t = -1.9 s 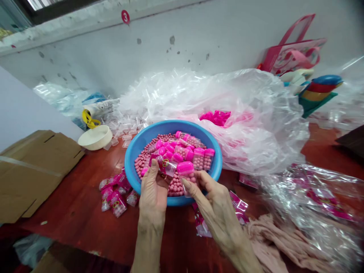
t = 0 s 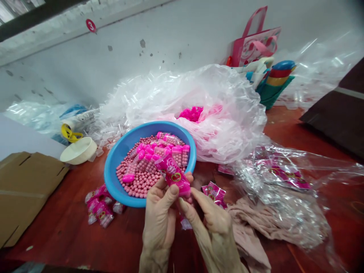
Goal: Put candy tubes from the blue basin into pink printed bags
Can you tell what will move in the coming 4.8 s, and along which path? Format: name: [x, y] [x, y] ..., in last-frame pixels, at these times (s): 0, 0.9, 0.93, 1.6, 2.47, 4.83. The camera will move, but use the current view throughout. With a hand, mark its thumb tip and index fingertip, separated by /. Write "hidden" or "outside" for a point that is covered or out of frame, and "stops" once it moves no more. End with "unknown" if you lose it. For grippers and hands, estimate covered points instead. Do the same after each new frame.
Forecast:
candy tube with pink cap: [185, 194] [187, 197] [187, 197] [182, 203] [183, 207] hidden
pink printed bag: [174, 174] [177, 179] [177, 179] [165, 181] [172, 186] [98, 204]
left hand: [180, 182]/[179, 172] [187, 190]/[195, 184] [187, 191]/[194, 186] [171, 188]/[182, 186] [174, 196]/[183, 189] [108, 199]/[98, 195]
right hand: [185, 200]/[180, 194] [187, 204]/[181, 199] [186, 205]/[181, 199] [180, 211]/[174, 202] [180, 213]/[176, 203] [234, 247]/[232, 230]

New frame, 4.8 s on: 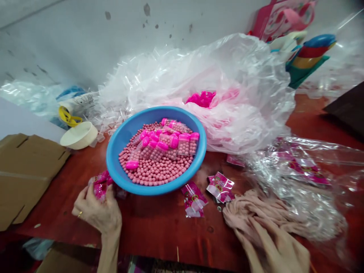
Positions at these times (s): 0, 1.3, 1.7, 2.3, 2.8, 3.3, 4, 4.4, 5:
pink printed bag: [101, 190] [104, 203] stops
candy tube with pink cap: hidden hidden hidden hidden hidden hidden [162, 164] [175, 179] [188, 189]
pink printed bag: [193, 197] hidden [192, 201] [186, 212] [170, 212] [138, 160] [142, 154] [156, 160] [181, 154]
left hand: [111, 185]/[100, 181] [178, 205]/[184, 210] [191, 196]/[194, 194] [191, 214]/[186, 218] [177, 212]/[172, 211] [132, 150]/[131, 148] [133, 150]/[133, 145] [150, 149]/[151, 150] [185, 161]/[173, 154]

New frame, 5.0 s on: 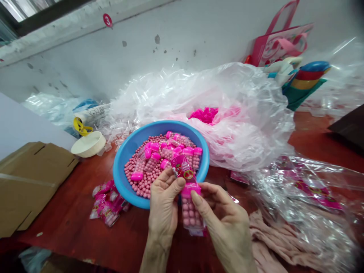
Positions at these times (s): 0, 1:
pink printed bag: [185, 170] [177, 180]
left hand: [189, 177]/[178, 169] [188, 189]/[190, 182]
right hand: [193, 193]/[194, 187] [198, 212]/[195, 197]

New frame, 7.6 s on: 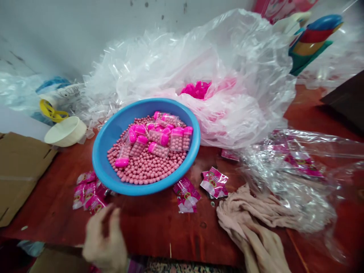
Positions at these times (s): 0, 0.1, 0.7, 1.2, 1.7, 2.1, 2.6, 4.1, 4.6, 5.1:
pink printed bag: [187, 194] [187, 194] [187, 194] [186, 190] [183, 199] [186, 205] [168, 222] [117, 181] [115, 183] [116, 180]
left hand: [118, 210]/[112, 201] [173, 220]/[172, 212] [203, 219]/[206, 209] [166, 203]/[171, 201] [186, 198]/[187, 194] [189, 202]/[187, 199] [169, 225]/[164, 215] [111, 178]/[114, 175] [104, 177]/[108, 177] [102, 177]/[108, 168]
right hand: [243, 240]/[239, 226] [239, 236]/[237, 224] [224, 217]/[225, 206] [193, 199]/[187, 195] [193, 205]/[195, 201] [200, 208]/[196, 217] [189, 230]/[179, 222] [126, 170]/[131, 180] [138, 161]/[147, 169] [158, 159]/[154, 158]

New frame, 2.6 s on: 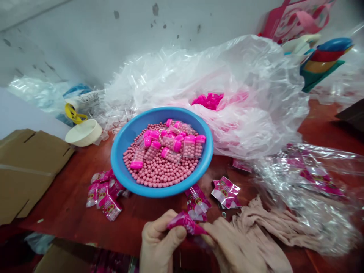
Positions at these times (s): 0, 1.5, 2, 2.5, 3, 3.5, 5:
candy tube with pink cap: [171, 156] [171, 156] [171, 156] [166, 160] [166, 183] [164, 198] [177, 193]
pink printed bag: [187, 224] [140, 181] [135, 183] [132, 181] [129, 178] [133, 176] [159, 172]
left hand: [187, 228]/[181, 218] [135, 178]/[135, 176] [126, 177]/[128, 177] [121, 177]/[125, 170] [115, 176]/[120, 169] [123, 170]/[128, 169] [162, 177]/[162, 177]
right hand: [205, 236]/[194, 227] [148, 172]/[151, 182] [158, 164]/[163, 172] [170, 165]/[167, 163] [165, 190]/[171, 185] [164, 209]/[167, 202] [184, 205]/[189, 190]

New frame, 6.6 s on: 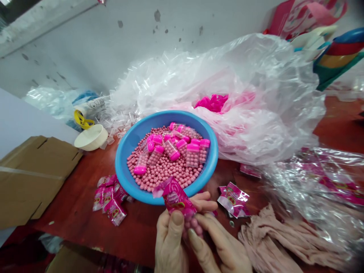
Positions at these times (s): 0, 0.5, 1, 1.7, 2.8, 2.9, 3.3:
candy tube with pink cap: [189, 218] [187, 225] [197, 232] [204, 232] [193, 235] [192, 235] [187, 230]
pink printed bag: [177, 199] [173, 204] [172, 215] [182, 220] [177, 214] [176, 214] [173, 210]
left hand: [179, 207]/[196, 204] [170, 214]/[190, 209] [177, 227]/[171, 200] [166, 215]/[163, 220] [185, 229]/[184, 218] [183, 228]/[183, 217] [174, 222]/[182, 217]

